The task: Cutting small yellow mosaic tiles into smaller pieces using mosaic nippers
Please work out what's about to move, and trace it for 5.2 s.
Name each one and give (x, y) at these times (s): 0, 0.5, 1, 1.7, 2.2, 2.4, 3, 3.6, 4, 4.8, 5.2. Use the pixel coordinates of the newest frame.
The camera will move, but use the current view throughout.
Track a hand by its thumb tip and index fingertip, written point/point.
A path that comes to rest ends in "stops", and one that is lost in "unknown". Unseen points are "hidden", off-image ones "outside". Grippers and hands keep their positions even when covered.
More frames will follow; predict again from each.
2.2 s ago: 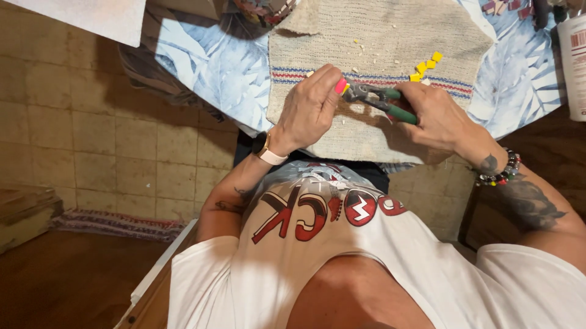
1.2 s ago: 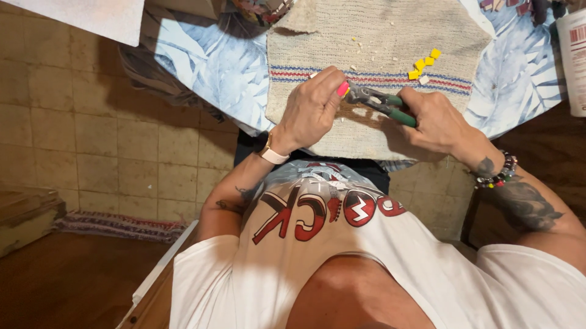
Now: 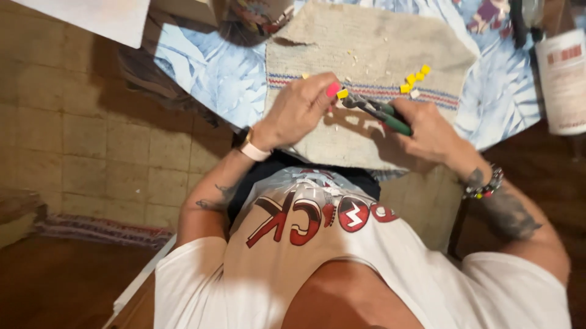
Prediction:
small yellow mosaic tile: (342, 94) (340, 106) (334, 109) (338, 108) (342, 98) (343, 98) (343, 100) (334, 115) (336, 112) (345, 100) (345, 103)
left hand: (333, 92)/(335, 103) (331, 104)/(346, 98) (329, 101)/(339, 106) (335, 100)/(346, 104) (336, 93)/(341, 102) (338, 95)/(339, 103) (336, 95)/(341, 105) (334, 109)/(318, 109) (334, 105)/(323, 104) (339, 95)/(341, 105) (339, 97)/(342, 108)
right hand: (389, 137)/(386, 117) (389, 140)/(381, 112) (391, 137)/(380, 110) (392, 135)/(391, 119) (388, 134)/(383, 109) (389, 137)/(382, 108) (392, 136)/(388, 117) (396, 132)/(391, 114) (401, 132)/(391, 114) (392, 135)/(388, 116) (393, 140)/(390, 120)

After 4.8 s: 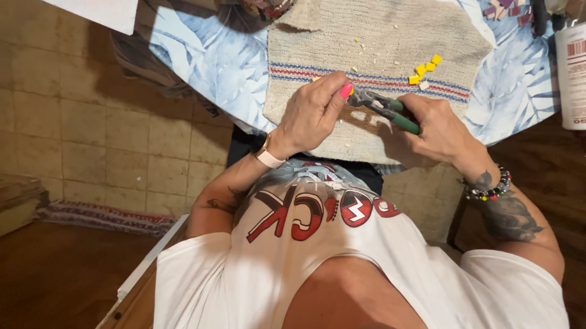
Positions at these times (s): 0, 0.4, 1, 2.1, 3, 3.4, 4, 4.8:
left hand: (344, 87)/(346, 97) (345, 89)/(347, 100) (347, 92)/(335, 101) (345, 97)/(339, 103) (345, 98)/(340, 104) (347, 94)/(341, 97) (346, 95)/(340, 105) (349, 97)/(340, 107)
right hand: (398, 128)/(394, 108) (399, 133)/(396, 112) (409, 128)/(399, 105) (405, 119)/(405, 116) (409, 127)/(410, 122) stops

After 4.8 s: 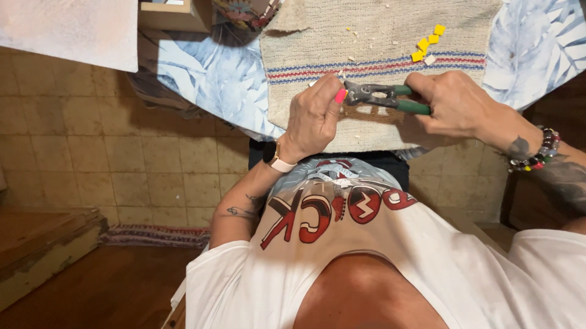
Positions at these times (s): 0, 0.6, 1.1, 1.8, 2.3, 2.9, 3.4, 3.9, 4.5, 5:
green-handled mosaic nippers: (385, 96) (383, 97) (382, 100) (381, 98) (359, 115) (357, 108) stops
small yellow mosaic tile: (345, 90) (346, 90) (350, 89) (348, 88) (363, 54) (385, 5) hidden hidden hidden hidden
tiny yellow tile wedge: hidden hidden hidden hidden hidden (392, 1) outside outside outside outside
left hand: (340, 91)/(336, 102) (340, 88)/(338, 100) (344, 87)/(342, 99) (342, 86)/(342, 100) (350, 72)/(349, 82) (379, 12)/(393, 7) (357, 14)/outside (369, 22)/(379, 7) (368, 33)/(380, 14) (368, 34)/(379, 15)
right hand: (416, 107)/(419, 101) (405, 115)/(405, 103) (411, 120)/(403, 103) (400, 116)/(403, 108) (350, 139)/(366, 89) (393, 14)/(395, 1) outside outside outside outside

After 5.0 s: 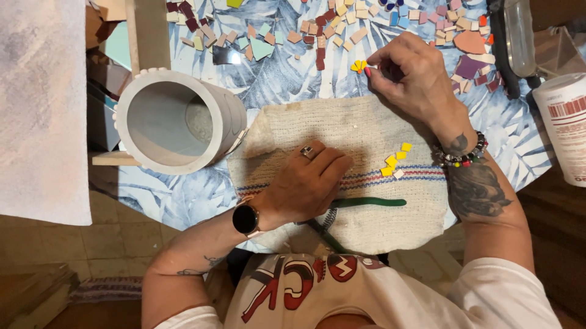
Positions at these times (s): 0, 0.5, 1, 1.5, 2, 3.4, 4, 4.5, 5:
green-handled mosaic nippers: (335, 214) (335, 214) (335, 214) (335, 214) (335, 214) (335, 214) (344, 209) (496, 265) (449, 231)
beige cloth with red and blue stripes: (344, 176) (344, 176) (344, 176) (344, 176) (344, 176) (344, 176) (344, 176) (344, 176) (340, 189)
left hand: (339, 177)/(349, 161) (340, 176)/(349, 165) (337, 179)/(348, 164) (327, 168)/(342, 165) (323, 195)/(333, 182) (286, 265)/(286, 258) (268, 276)/(270, 267) (270, 279)/(269, 274) (266, 255)/(265, 249)
right hand: (376, 68)/(374, 59) (375, 70)/(374, 61) (375, 69)/(374, 61) (400, 54)/(402, 57) (443, 162)/(437, 149) (335, 262)/(352, 252) (354, 253)/(364, 251) outside/(475, 312) (446, 285)/(452, 278)

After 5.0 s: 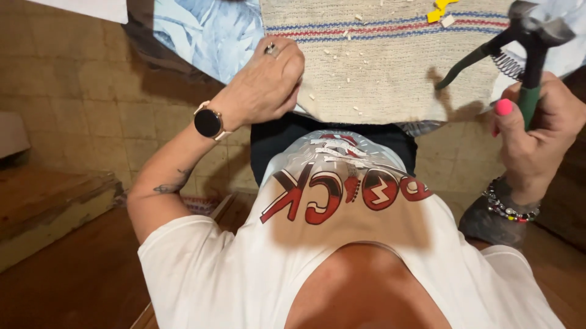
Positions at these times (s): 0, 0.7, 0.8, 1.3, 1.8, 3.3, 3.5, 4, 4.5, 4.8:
green-handled mosaic nippers: (513, 53) (516, 43) (514, 46) (511, 39) (501, 36) (423, 28) (414, 31) (403, 31) (393, 52) (403, 53)
small yellow mosaic tile: hidden hidden hidden hidden hidden (360, 49) (357, 50) (353, 43) (348, 40) (346, 38)
left hand: (297, 81)/(297, 70) (306, 58)/(282, 33) (296, 49)/(279, 29) (276, 31)/(240, 39) (273, 104)/(256, 99) (328, 33)/(382, 30) (325, 32)/(383, 29) (328, 34)/(381, 10) (364, 44)/(366, 58) (339, 33)/(337, 57)
right hand: (501, 97)/(506, 106) (505, 81)/(510, 94) (505, 81)/(509, 95) (500, 72)/(506, 91) (493, 71)/(516, 83) (368, 56)/(385, 49) (371, 60)/(393, 40) (359, 46)/(385, 23) (382, 61)/(400, 31) (425, 71)/(423, 45)

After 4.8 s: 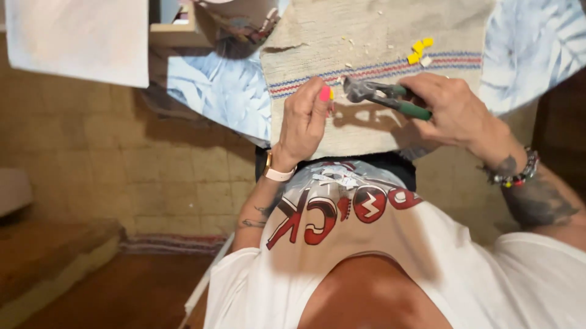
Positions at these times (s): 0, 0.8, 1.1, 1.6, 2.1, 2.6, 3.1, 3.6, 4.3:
green-handled mosaic nippers: (383, 96) (380, 103) (381, 103) (381, 104) (381, 107) (383, 111) (386, 103) (383, 108) (385, 108)
small yellow mosaic tile: (331, 94) (346, 100) (346, 100) (346, 102) (346, 104) (344, 114) (348, 91) (347, 96) (344, 105)
left hand: (324, 92)/(325, 109) (340, 96)/(334, 108) (341, 96)/(335, 110) (341, 98)/(336, 109) (341, 100)/(336, 111) (345, 107)/(331, 114) (338, 93)/(338, 107) (344, 99)/(339, 104) (340, 101)/(339, 104)
right hand: (403, 111)/(398, 89) (415, 114)/(405, 95) (416, 114)/(404, 93) (409, 113)/(410, 104) (406, 117)/(416, 116) (417, 123)/(399, 96) (398, 120)/(402, 113) (402, 125)/(403, 112) (412, 126)/(404, 99)

